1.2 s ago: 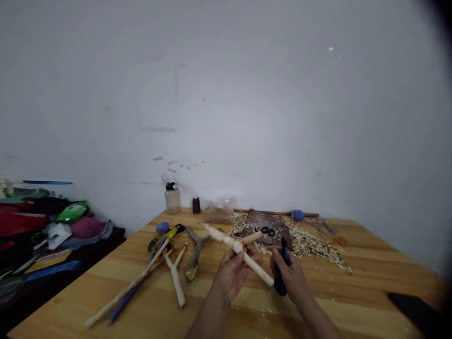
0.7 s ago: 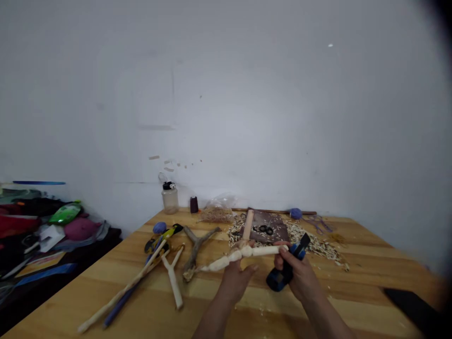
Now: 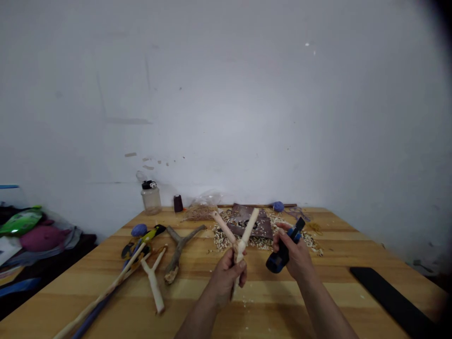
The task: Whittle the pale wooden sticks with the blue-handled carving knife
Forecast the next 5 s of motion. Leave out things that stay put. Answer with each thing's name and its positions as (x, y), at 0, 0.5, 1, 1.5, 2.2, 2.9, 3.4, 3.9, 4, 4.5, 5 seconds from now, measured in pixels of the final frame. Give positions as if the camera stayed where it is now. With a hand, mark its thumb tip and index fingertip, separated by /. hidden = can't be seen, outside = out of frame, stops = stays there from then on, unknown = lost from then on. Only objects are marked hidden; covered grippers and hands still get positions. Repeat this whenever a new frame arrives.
pale carved Y-shaped wooden stick: (239, 248) (229, 244) (211, 247) (221, 246) (222, 249) (228, 245) (231, 249) stops
blue-handled carving knife: (286, 247) (268, 254) (266, 249) (258, 243) (241, 258) (246, 255) (246, 256) (246, 257) (246, 257) (248, 258) (258, 267)
left hand: (247, 261)/(244, 255) (227, 244)/(235, 250) (210, 237)/(215, 247) (229, 247)/(225, 248) (230, 260)/(227, 255) (232, 252)/(231, 251) (233, 257)/(236, 254) (238, 254)/(236, 254) stops
right hand: (279, 231)/(279, 226) (261, 243)/(261, 242) (257, 242)/(257, 241) (252, 247)/(252, 247) (242, 261)/(241, 262) (246, 258)/(239, 247) (245, 256)/(239, 249) (242, 259)/(237, 255) (243, 258)/(240, 256) (243, 259)/(240, 259) (242, 261)/(237, 255)

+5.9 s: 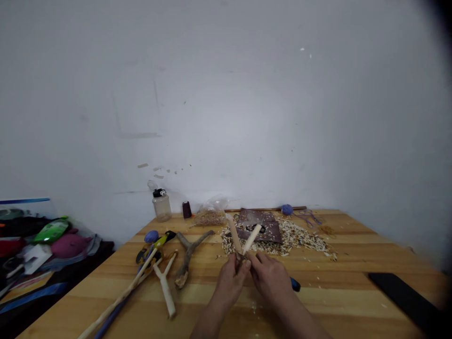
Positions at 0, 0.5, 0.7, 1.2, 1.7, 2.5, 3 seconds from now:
left hand: (248, 260)/(247, 258) (241, 257)/(244, 253) (241, 261)/(240, 245) (244, 258)/(243, 263) (246, 260)/(245, 261) (247, 259)/(247, 254) (248, 259)/(247, 258)

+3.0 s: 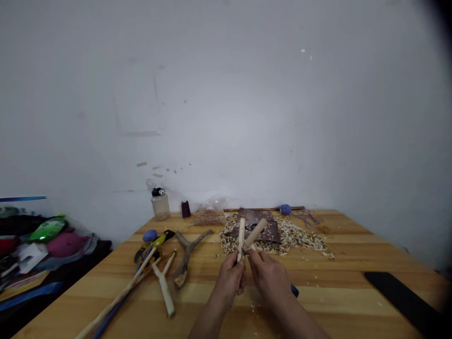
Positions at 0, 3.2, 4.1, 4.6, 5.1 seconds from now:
pale carved Y-shaped wooden stick: (242, 251) hidden (238, 260) (238, 265) (243, 266)
blue-handled carving knife: (270, 274) (266, 278) (267, 264) (264, 265) (268, 266)
right hand: (255, 262)/(250, 258) (250, 266)/(245, 261) (251, 261)/(252, 261) (251, 262)/(255, 265) (262, 249)/(263, 264)

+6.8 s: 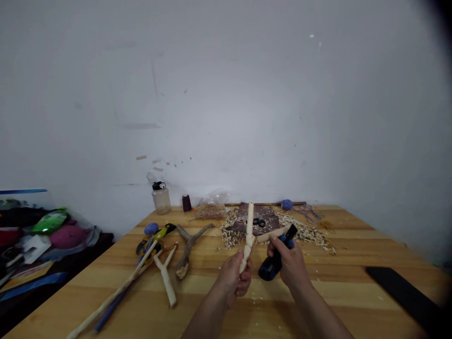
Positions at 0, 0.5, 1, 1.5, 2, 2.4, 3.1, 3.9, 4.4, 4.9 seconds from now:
pale carved Y-shaped wooden stick: (250, 242) (246, 245) (237, 252) (235, 256) (241, 259) (238, 260) (237, 273) (243, 264) (236, 258) (216, 247)
blue-handled carving knife: (278, 253) (274, 255) (269, 260) (268, 260) (270, 258) (269, 260) (267, 263) (271, 259) (269, 260) (275, 257)
left hand: (241, 245)/(248, 265) (236, 244)/(247, 272) (250, 255)/(239, 250) (242, 245)/(242, 259) (238, 245)/(246, 252) (243, 250)/(244, 256) (243, 255)/(249, 278) (259, 266)/(255, 268) (251, 257)/(242, 258) (231, 242)/(220, 241)
right hand: (272, 236)/(276, 247) (266, 239)/(269, 253) (260, 243)/(262, 245) (258, 249)/(262, 259) (265, 242)/(267, 256) (263, 243)/(265, 257) (259, 255)/(257, 258) (265, 242)/(267, 259) (257, 247)/(263, 261) (264, 245)/(265, 239)

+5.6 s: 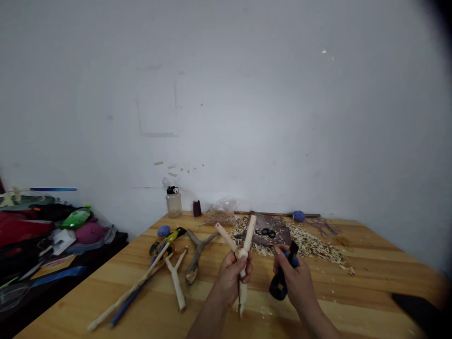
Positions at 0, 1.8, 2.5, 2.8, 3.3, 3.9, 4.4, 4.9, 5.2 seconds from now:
pale carved Y-shaped wooden stick: (242, 254) (230, 249) (263, 283) (263, 278) (236, 255) (242, 258) (250, 270) (245, 270) (253, 274)
blue-handled carving knife: (285, 270) (276, 278) (292, 265) (293, 265) (290, 268) (286, 271) (290, 268) stops
left hand: (248, 259)/(245, 254) (232, 246)/(232, 248) (247, 253)/(279, 283) (256, 260)/(277, 278) (244, 253)/(238, 256) (237, 246)/(247, 246) (254, 258)/(257, 261) (252, 259)/(252, 276) (256, 263)/(266, 264)
right hand: (277, 250)/(276, 250) (271, 253)/(266, 248) (286, 247)/(278, 245) (287, 246)/(280, 244) (284, 248)/(281, 249) (278, 250)/(275, 254) (283, 249)/(279, 246) (279, 253)/(275, 252) (285, 250)/(280, 251)

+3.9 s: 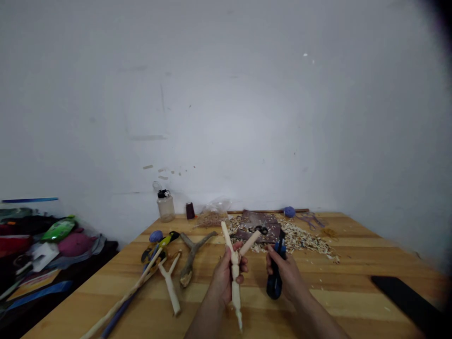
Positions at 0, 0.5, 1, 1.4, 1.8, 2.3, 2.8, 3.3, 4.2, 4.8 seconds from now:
pale carved Y-shaped wooden stick: (235, 257) (243, 268) (238, 269) (246, 271) (252, 281) (245, 281) (240, 266) (240, 270) (252, 287) (251, 268)
blue-handled carving knife: (277, 266) (281, 262) (279, 263) (281, 263) (278, 268) (276, 266) (279, 262) (278, 264) (279, 263) (286, 257)
left hand: (230, 246)/(240, 245) (246, 256)/(250, 259) (245, 257)/(246, 273) (248, 261)/(258, 260) (247, 276)/(260, 268) (245, 276)/(248, 275) (250, 257)/(248, 272) (240, 250)/(243, 257) (260, 275)/(259, 282) (228, 248)/(229, 252)
right hand: (269, 246)/(267, 250) (274, 245)/(270, 243) (270, 249)/(267, 248) (275, 245)/(271, 247) (273, 247)/(266, 248) (271, 247)/(265, 249) (269, 248)/(268, 250) (269, 252)/(266, 252) (268, 256)/(264, 249) (279, 243)/(278, 242)

